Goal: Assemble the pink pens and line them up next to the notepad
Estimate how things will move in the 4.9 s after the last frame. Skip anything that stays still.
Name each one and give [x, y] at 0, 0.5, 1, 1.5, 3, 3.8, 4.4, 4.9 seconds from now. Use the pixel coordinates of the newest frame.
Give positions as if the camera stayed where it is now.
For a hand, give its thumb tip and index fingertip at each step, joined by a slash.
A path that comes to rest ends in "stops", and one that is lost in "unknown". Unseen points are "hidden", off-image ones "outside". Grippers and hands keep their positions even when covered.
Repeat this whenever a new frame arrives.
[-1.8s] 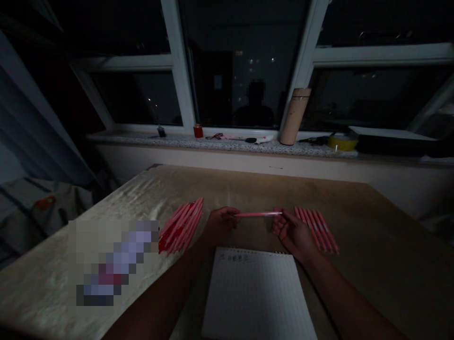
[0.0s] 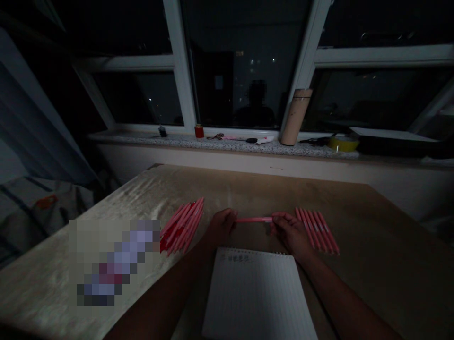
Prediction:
pink pen barrel: [261, 219] [261, 218] [261, 217] [261, 218] [260, 218] [258, 228] [258, 227] [265, 228]
right hand: [275, 218]/[274, 217] [275, 219]/[274, 217] [276, 218]/[274, 217] [275, 218]/[274, 217] [275, 219]/[275, 217] [263, 236]/[253, 228] [260, 232]/[252, 226] [264, 230]/[258, 231]

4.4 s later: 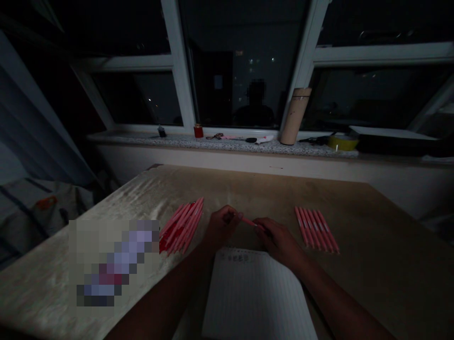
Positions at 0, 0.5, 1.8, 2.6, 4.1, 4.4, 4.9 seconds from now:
pink pen barrel: [258, 227] [265, 228] [266, 227] [268, 232] stops
left hand: [241, 215]/[237, 220] [237, 212]/[234, 219] [240, 220]/[236, 220] [245, 227]/[248, 224] [244, 227]/[250, 222] [242, 226]/[242, 226] [237, 230]/[236, 229]
right hand: [259, 231]/[251, 226] [263, 230]/[258, 231] stops

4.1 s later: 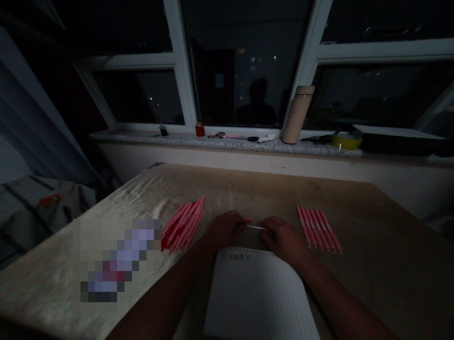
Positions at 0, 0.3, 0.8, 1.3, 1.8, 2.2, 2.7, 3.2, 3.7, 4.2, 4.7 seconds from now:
left hand: [245, 226]/[251, 221] [243, 225]/[244, 225] [239, 229]/[238, 228] [238, 228]/[237, 227] [238, 227]/[237, 228] [235, 227]/[235, 226] [240, 226]/[241, 226] [239, 229]/[240, 229] [236, 227]/[237, 226] [239, 229]/[240, 229] [239, 229]/[241, 229]

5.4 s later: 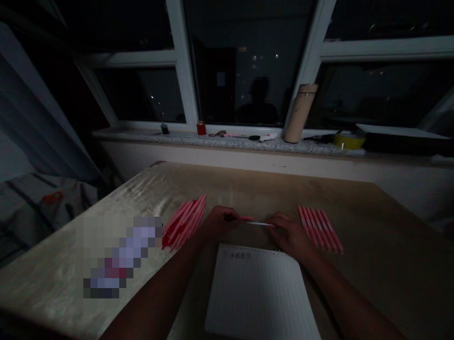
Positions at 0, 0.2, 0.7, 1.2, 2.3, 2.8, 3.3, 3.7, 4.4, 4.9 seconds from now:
pink pen barrel: [275, 227] [275, 227] [272, 227] [267, 231] [268, 229] [270, 231] [268, 231] [267, 233] [270, 228] [273, 229]
left hand: [239, 224]/[240, 226] [241, 223]/[240, 226] [241, 229]/[242, 231] [241, 232]/[242, 234] [243, 236]/[237, 238] [244, 228]/[249, 223] [242, 230]/[242, 232] [241, 230]/[238, 232] [246, 224]/[250, 226] [249, 227]/[253, 222]

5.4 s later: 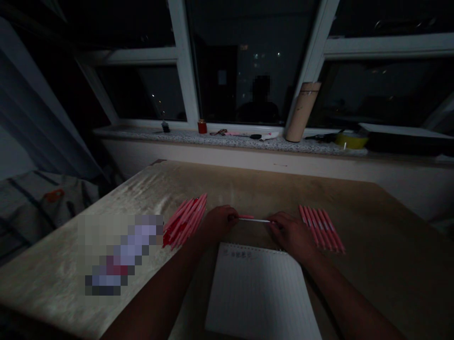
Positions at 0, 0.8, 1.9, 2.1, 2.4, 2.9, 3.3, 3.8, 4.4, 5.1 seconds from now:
pink pen barrel: [275, 223] [270, 223] [281, 215] [281, 215] [280, 216] [274, 219] [268, 219] stops
right hand: [272, 225]/[268, 224] [273, 228]/[262, 220] [273, 228]/[254, 216] [274, 230]/[254, 217] [276, 230]/[257, 216] [283, 231]/[264, 216] [277, 223]/[265, 214] [278, 222]/[266, 213] [274, 220]/[267, 216] [276, 221]/[269, 219]

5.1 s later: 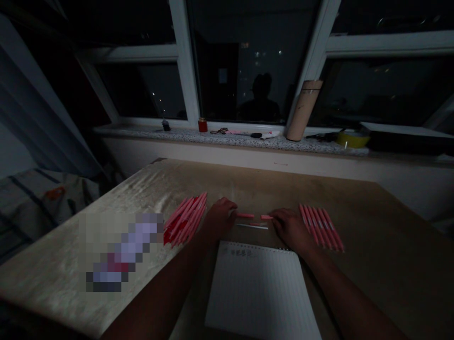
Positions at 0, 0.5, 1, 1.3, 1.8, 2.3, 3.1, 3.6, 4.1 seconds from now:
left hand: [237, 211]/[238, 210] [234, 205]/[236, 200] [234, 205]/[236, 202] [238, 210]/[239, 205] [252, 221]/[253, 217] [251, 222]/[253, 219] stops
right hand: [276, 220]/[269, 218] [295, 202]/[284, 201] [298, 201]/[286, 202] [280, 210]/[276, 209] [267, 222]/[262, 220] [267, 223]/[262, 222] [267, 223]/[261, 222] [266, 222]/[260, 221] [263, 225]/[259, 222]

